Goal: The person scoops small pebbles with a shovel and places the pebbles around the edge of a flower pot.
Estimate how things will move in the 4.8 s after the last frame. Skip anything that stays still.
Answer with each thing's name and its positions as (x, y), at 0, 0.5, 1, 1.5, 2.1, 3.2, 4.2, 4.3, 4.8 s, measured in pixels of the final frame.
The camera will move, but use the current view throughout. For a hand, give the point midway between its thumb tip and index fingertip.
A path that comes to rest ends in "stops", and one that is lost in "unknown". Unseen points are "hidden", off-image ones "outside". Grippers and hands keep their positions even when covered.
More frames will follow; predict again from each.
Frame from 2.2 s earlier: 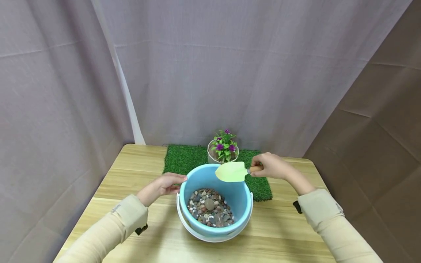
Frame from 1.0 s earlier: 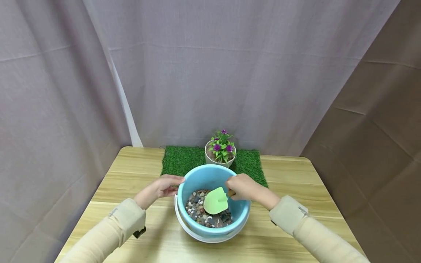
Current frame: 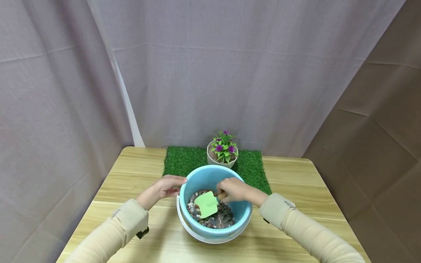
light green shovel with wooden handle: (208, 203) (206, 200) (208, 196) (215, 189) (227, 178) (251, 160) (252, 153) stops
scoop of small pebbles: hidden (191, 204) (193, 198) (200, 190) (211, 177) (237, 156) (241, 148) (240, 148) (237, 150)
right hand: (229, 197) (229, 195) (232, 192) (239, 187) (250, 179) (272, 165) (269, 160) stops

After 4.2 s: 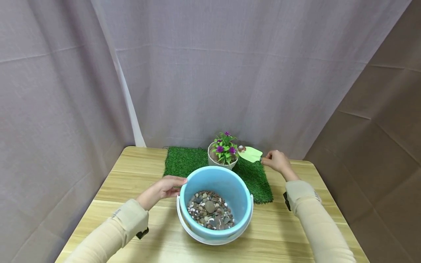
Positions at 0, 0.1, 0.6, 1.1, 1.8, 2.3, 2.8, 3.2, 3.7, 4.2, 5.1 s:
light green shovel with wooden handle: (253, 155) (252, 155) (250, 154) (248, 152) (251, 151) (254, 150) (246, 152) (233, 158) (221, 176) (215, 195) (215, 206)
right hand: (270, 161) (270, 161) (269, 159) (267, 156) (272, 156) (273, 156) (266, 159) (255, 165) (245, 179) (241, 190) (237, 198)

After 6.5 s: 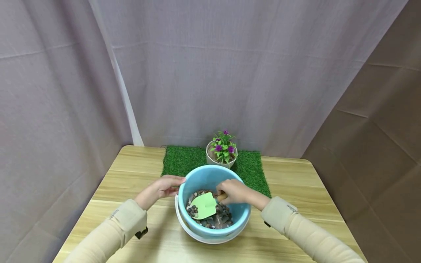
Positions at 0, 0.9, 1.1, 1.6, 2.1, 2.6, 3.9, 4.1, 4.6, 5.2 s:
light green shovel with wooden handle: (206, 205) (206, 199) (207, 197) (207, 196) (218, 181) (233, 169) (249, 153) (247, 150) (248, 148) (253, 149)
scoop of small pebbles: (193, 210) (194, 204) (195, 201) (196, 199) (206, 183) (221, 168) (239, 151) (238, 151) hidden hidden
right hand: (228, 199) (231, 195) (232, 194) (233, 192) (243, 181) (257, 171) (271, 155) (268, 152) (265, 151) (273, 153)

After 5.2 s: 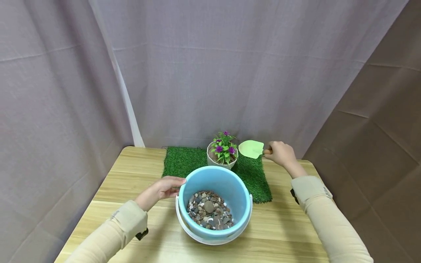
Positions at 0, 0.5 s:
light green shovel with wooden handle: (253, 150) (244, 158)
right hand: (274, 154) (267, 162)

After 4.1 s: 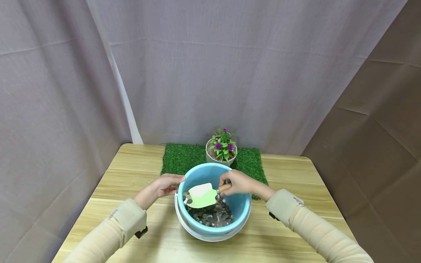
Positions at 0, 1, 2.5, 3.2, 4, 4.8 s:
light green shovel with wooden handle: (204, 196) (211, 183) (248, 157) (251, 153) (246, 148) (249, 149)
scoop of small pebbles: (188, 198) (195, 183) (233, 154) (239, 149) hidden hidden
right hand: (229, 191) (235, 181) (270, 163) (270, 158) (263, 150) (269, 152)

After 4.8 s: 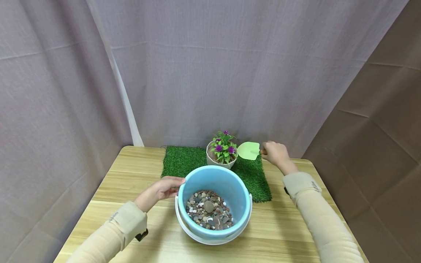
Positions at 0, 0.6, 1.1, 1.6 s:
light green shovel with wooden handle: (250, 151) (250, 152) (247, 156) (231, 163)
right hand: (270, 154) (272, 156) (270, 160) (255, 166)

